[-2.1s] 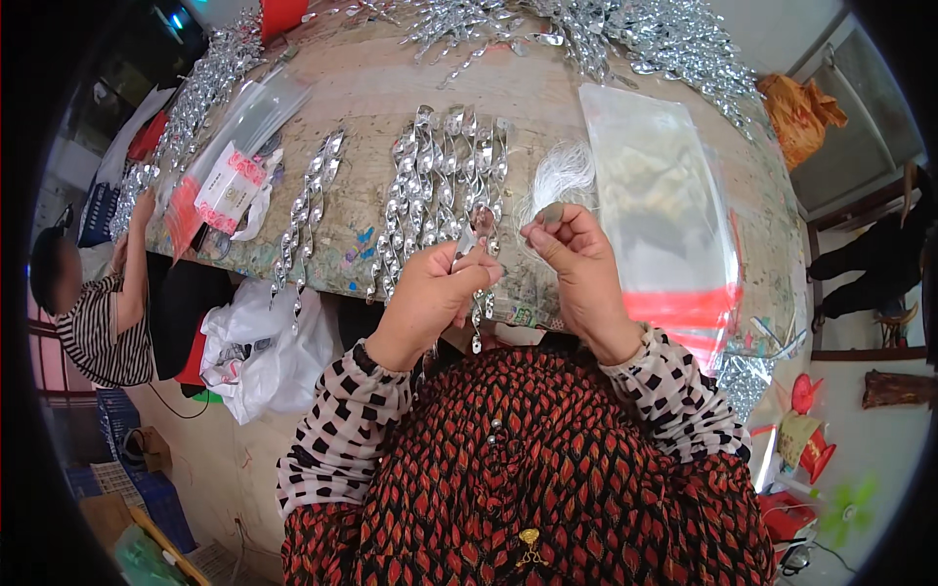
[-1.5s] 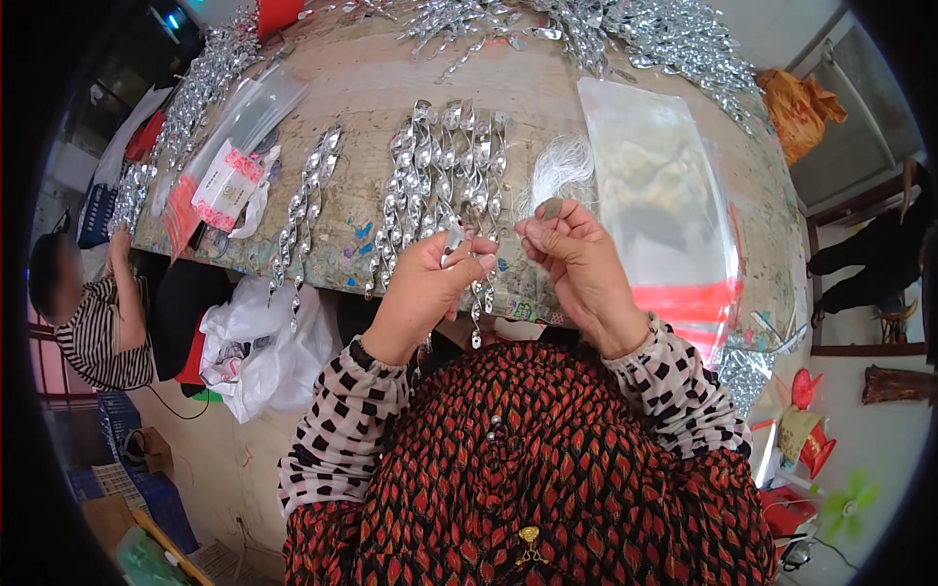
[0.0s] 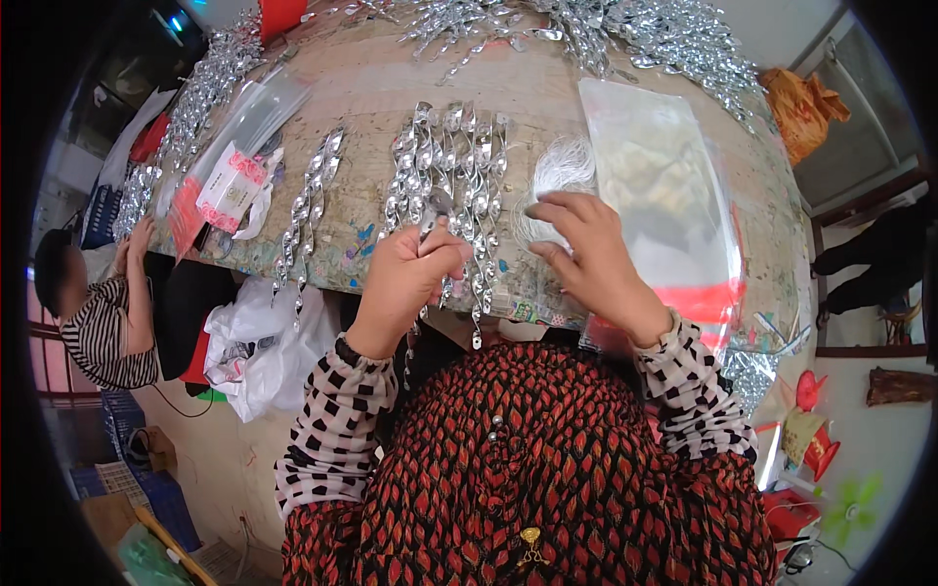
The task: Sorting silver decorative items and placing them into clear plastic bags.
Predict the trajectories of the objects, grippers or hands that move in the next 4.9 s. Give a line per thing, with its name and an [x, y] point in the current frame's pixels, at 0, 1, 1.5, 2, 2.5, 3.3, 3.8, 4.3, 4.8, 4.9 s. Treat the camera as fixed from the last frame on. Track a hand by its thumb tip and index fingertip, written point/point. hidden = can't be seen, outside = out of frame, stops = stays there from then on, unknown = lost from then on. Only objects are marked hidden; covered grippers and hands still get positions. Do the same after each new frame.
silver spiral ornament: [421, 278] [463, 287] [446, 295] [445, 292] [449, 292] [465, 271] [464, 275] [445, 276] [361, 347] [364, 346]
thin white string: hidden [503, 244] [531, 250] [518, 247] [507, 245] [502, 231] [500, 238] [509, 222] [520, 268] [522, 269]
left hand: [462, 248]/[463, 249] [496, 276]/[501, 278] [468, 250]/[495, 247] [467, 252]/[485, 235] [470, 259]/[485, 240] [491, 274]/[491, 233] [489, 273]/[494, 233] [472, 270]/[482, 233] [475, 303]/[495, 273] [476, 303]/[497, 273]
right hand: [540, 245]/[543, 228] [506, 245]/[509, 236] [522, 252]/[524, 248] [516, 255]/[517, 251] [514, 256]/[513, 252] [511, 242]/[510, 238] [512, 229]/[512, 225] [537, 207]/[540, 205] [547, 264]/[547, 259] [546, 265]/[546, 260]

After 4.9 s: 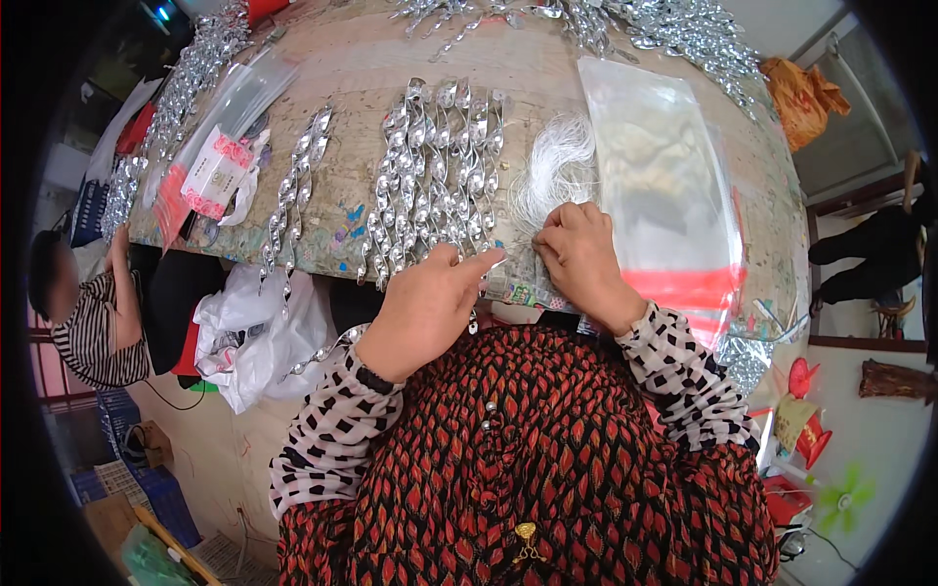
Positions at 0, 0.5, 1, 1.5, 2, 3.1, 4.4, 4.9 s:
silver spiral ornament: [356, 334] [356, 330] [439, 283] [473, 370] hidden hidden hidden [350, 286]
thin white string: [520, 251] [518, 248] [525, 226] [476, 287] [469, 244] [450, 270] [467, 240] hidden
left hand: [474, 286]/[495, 255] [471, 282]/[495, 250] [442, 300]/[458, 273] [456, 368]/[502, 354] [451, 252]/[461, 250] [438, 263]/[444, 261] [431, 283]/[436, 280] [366, 250]/[367, 254]
right hand: [545, 247]/[545, 242] [554, 245]/[543, 232] [569, 187]/[573, 190] [486, 240]/[484, 246] [514, 205]/[498, 171] [477, 288]/[468, 266] [497, 208]/[500, 165] [479, 239]/[474, 216]

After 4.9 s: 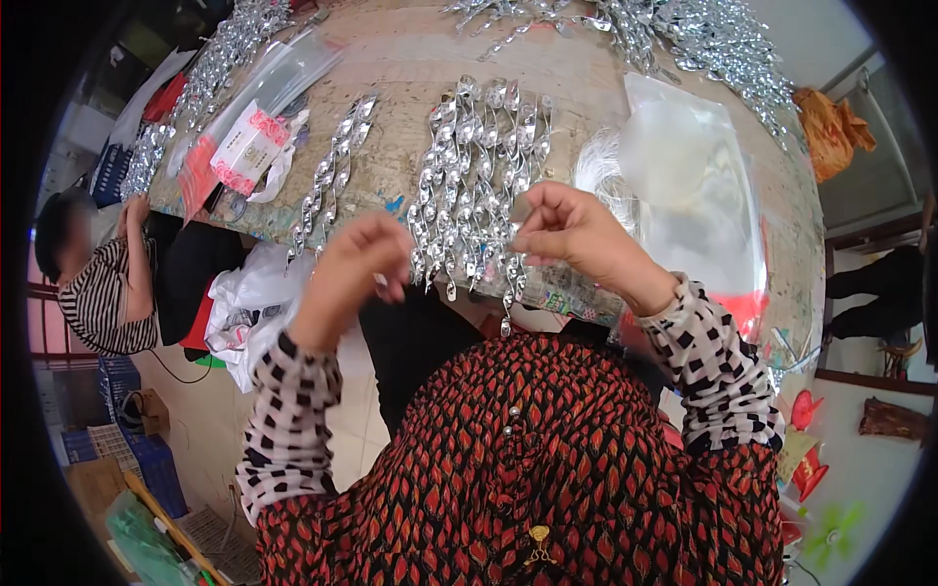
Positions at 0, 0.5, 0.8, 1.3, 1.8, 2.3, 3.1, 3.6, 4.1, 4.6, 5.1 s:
silver spiral ornament: [381, 278] [361, 205] [352, 168] stops
silver spiral ornament: hidden [535, 174] [540, 173] [548, 180] [465, 193] [471, 299] [503, 279] [504, 276] [494, 275] [485, 276] [493, 277]
thin white string: hidden hidden hidden hidden hidden hidden [581, 250] [580, 248] [571, 249] [577, 237] [558, 233]
left hand: [407, 242]/[406, 247] [379, 93]/[373, 80] [429, 123]/[429, 100] [501, 207]/[497, 176] [507, 152]/[516, 165] [528, 275]/[526, 272] [575, 253]/[571, 248] [567, 249]/[561, 250] [554, 248]/[548, 248] [544, 247]/[539, 247] [554, 250]/[551, 251]
right hand: [522, 243]/[519, 219] [552, 145]/[559, 151] [548, 127]/[558, 120] [547, 121]/[550, 126] [540, 175]/[543, 184] [620, 249]/[617, 238] [594, 235]/[586, 234] [603, 230]/[600, 235] [591, 252]/[595, 242] [611, 225]/[607, 222] [572, 239]/[559, 231]

